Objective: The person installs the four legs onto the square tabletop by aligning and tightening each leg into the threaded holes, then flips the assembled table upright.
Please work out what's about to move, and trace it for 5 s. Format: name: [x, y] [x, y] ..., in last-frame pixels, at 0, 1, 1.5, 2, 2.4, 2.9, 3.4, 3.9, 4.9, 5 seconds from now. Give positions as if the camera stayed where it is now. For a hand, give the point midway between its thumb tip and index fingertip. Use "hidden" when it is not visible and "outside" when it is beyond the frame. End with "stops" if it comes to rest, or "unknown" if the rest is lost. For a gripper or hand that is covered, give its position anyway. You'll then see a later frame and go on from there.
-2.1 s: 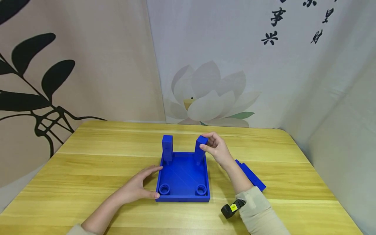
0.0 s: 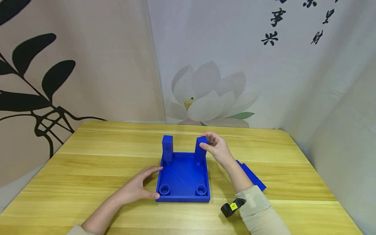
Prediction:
right hand: [197, 140] [198, 137] [197, 140] [198, 140] [198, 140] [198, 140] [199, 140] [208, 142] [238, 160] [240, 162]

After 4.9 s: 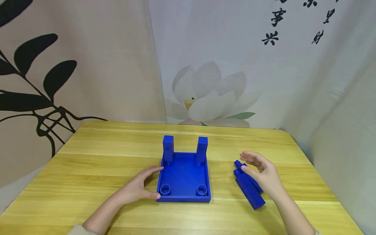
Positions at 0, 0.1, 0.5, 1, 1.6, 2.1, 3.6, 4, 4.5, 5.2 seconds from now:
blue square table leg: [251, 177] [251, 177] [251, 177] [251, 177] [251, 176] [252, 176] [256, 172] [254, 169] [246, 166] [232, 160]
right hand: [239, 160] [241, 162] [249, 170] [254, 177] [254, 182] [254, 182] [262, 175] [262, 173] [257, 169] [238, 155]

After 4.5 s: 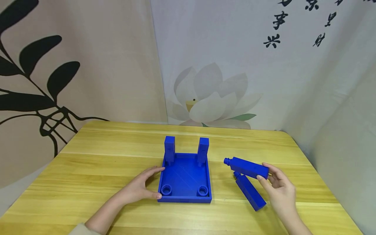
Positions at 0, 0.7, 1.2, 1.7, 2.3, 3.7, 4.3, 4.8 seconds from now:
blue square table leg: [247, 168] [233, 162] [222, 159] [206, 159] [188, 162] [167, 173] [167, 177] [166, 179]
right hand: [257, 170] [239, 156] [223, 150] [204, 150] [184, 152] [160, 163] [160, 168] [159, 171]

